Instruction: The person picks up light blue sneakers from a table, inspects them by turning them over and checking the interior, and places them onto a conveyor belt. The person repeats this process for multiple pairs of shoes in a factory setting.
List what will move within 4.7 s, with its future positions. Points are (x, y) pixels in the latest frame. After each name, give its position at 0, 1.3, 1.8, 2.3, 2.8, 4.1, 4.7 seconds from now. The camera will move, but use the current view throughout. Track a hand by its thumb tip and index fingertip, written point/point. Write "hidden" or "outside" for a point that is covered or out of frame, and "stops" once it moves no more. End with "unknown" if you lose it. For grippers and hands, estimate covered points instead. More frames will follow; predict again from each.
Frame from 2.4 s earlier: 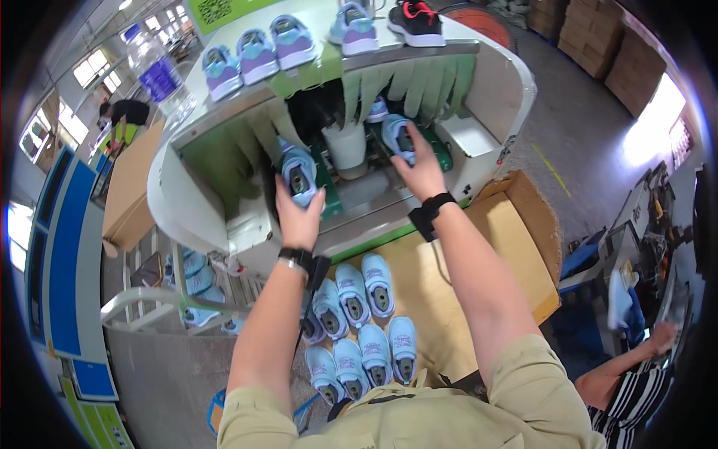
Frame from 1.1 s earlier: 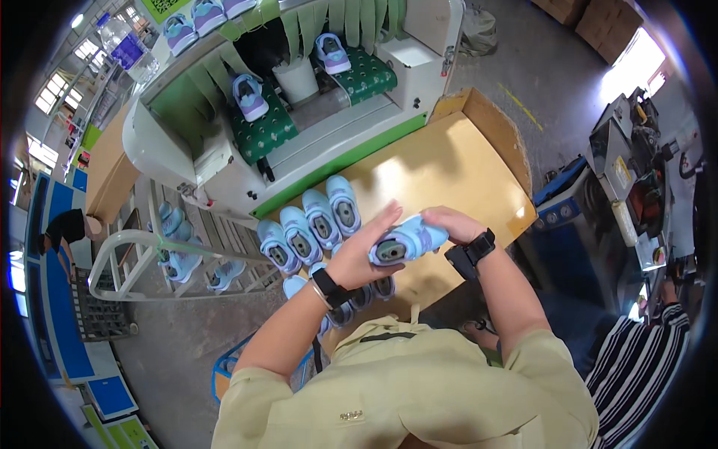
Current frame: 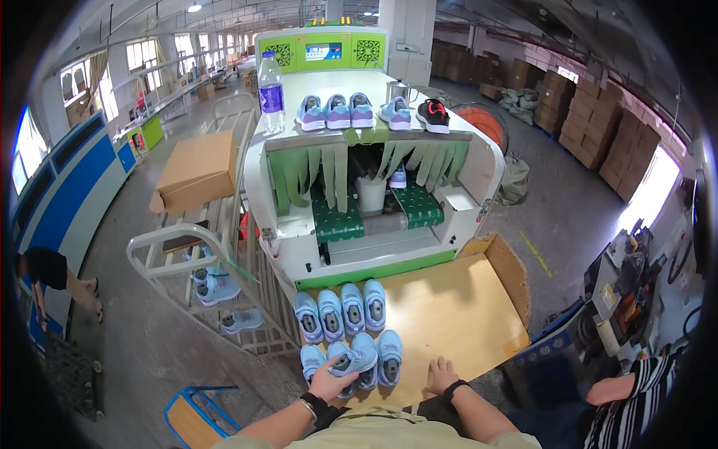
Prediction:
light blue sneaker: (352, 356) (329, 338) (349, 312) (386, 354) (446, 404) hidden hidden
light blue sneaker: (395, 112) (409, 153) (382, 301) (421, 349) (487, 426) hidden hidden
left hand: (360, 377)/(344, 359) (321, 345)/(326, 336) (336, 321)/(329, 299) (365, 334)/(399, 344) (451, 392)/(460, 402) outside outside/(403, 445)
right hand: (423, 391)/(433, 364) (411, 179)/(440, 151) (378, 331)/(406, 296) (403, 378)/(433, 357) (462, 430)/(488, 422) unknown

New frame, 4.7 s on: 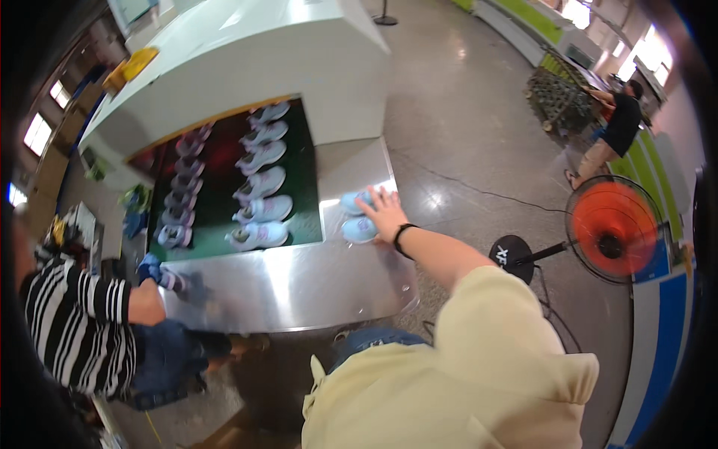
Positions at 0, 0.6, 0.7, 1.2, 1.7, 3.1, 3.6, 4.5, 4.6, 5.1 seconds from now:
left hand: (295, 431)/(292, 430) outside outside outside outside unknown
right hand: (379, 243)/(358, 207) (322, 324)/(318, 321) (317, 340)/(313, 337) (285, 418)/(281, 416) outside outside outside outside outside outside

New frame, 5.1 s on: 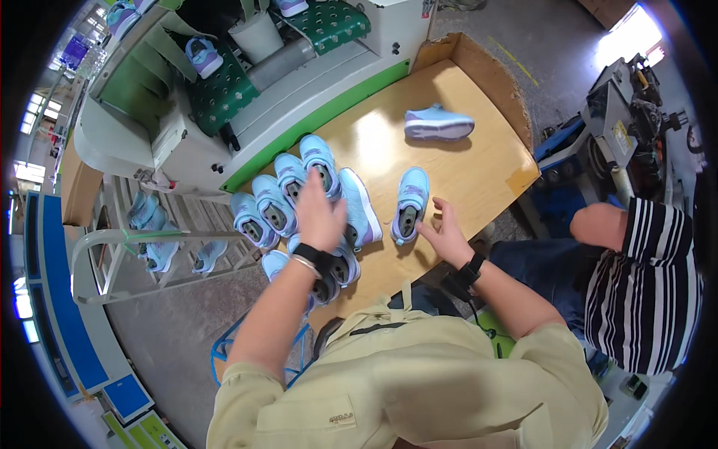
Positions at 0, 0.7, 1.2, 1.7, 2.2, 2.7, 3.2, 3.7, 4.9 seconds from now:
light blue sneaker: (359, 209) (382, 199) (245, 84) (201, 65) (201, 65) (201, 65) (201, 65) (201, 65) hidden
light blue sneaker: (411, 204) (411, 191) (352, 33) (297, 3) (297, 3) (297, 3) (297, 3) (297, 3) hidden
light blue sneaker: (439, 123) (439, 123) (439, 123) (439, 123) (439, 123) (363, 220) (301, 187) (220, 89) (201, 69)
light blue sneaker: (320, 164) (320, 164) (320, 164) (320, 164) (320, 164) (320, 164) (329, 148) (340, 129) (301, 6)
light blue sneaker: hidden hidden hidden hidden hidden hidden (415, 72) (415, 72) (434, 183)
left hand: (343, 209)/(311, 176) (416, 226)/(375, 192) (258, 102)/(226, 75) (280, 205)/(255, 174) (321, 258)/(310, 239) (387, 248)/(361, 218) (302, 209)/(276, 173) (221, 86)/(195, 79) (307, 267)/(294, 254)
right hand: (414, 227)/(432, 199) (416, 226)/(430, 191) (364, 64)/(383, 25) (409, 89)/(416, 83) (449, 168)/(459, 160) (397, 246)/(392, 224) (360, 190)/(364, 170) (355, 133)/(361, 108) (436, 214)/(449, 175)

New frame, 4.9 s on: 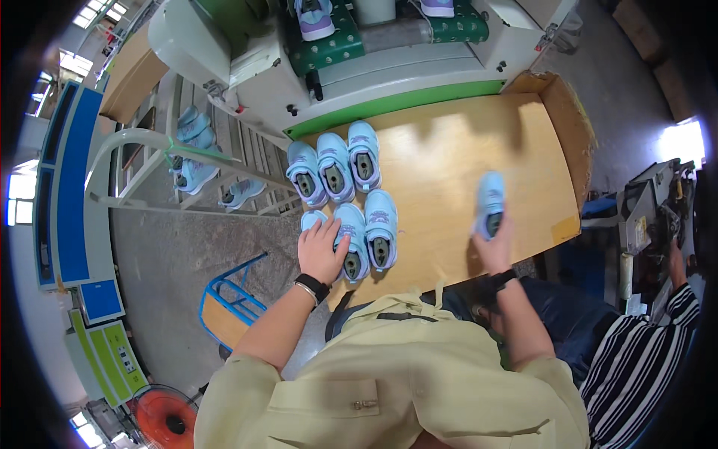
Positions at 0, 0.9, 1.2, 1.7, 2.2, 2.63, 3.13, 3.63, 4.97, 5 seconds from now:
light blue sneaker: (490, 204) (422, 225) (422, 225) (422, 225) (407, 227) stops
light blue sneaker: hidden (451, 129) (451, 129) (451, 129) (451, 129) (469, 134) (461, 195) (421, 181) (310, 13) (310, 13)
left hand: (346, 239)/(337, 220) (364, 227)/(356, 223) (365, 228)/(357, 224) (361, 231)/(355, 224) (352, 234)/(345, 223) (350, 242)/(341, 227) (347, 242)/(339, 227) (410, 221)/(382, 170) (356, 242)/(353, 219) (356, 242)/(354, 220)
right hand: (480, 232)/(505, 202) (422, 231)/(427, 231) (441, 285)/(445, 285) (484, 280)/(488, 284) (417, 222)/(428, 202) (484, 119)/(507, 119) (461, 220)/(489, 199) (412, 228)/(451, 183) (477, 109)/(485, 116) (481, 122)/(486, 132)

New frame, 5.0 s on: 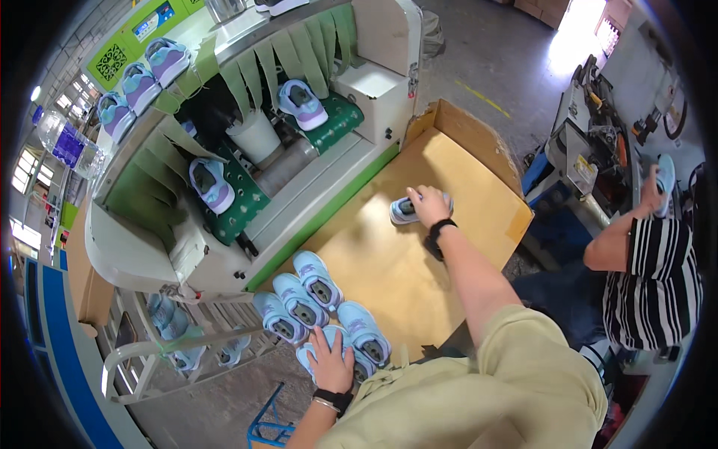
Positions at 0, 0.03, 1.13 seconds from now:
light blue sneaker: (417, 209) (416, 213) (382, 282)
left hand: (348, 352)/(335, 335) (348, 352)/(336, 335) (302, 387)/(295, 381)
right hand: (382, 186)/(392, 185) (391, 194)/(400, 198) (392, 302)/(388, 268)

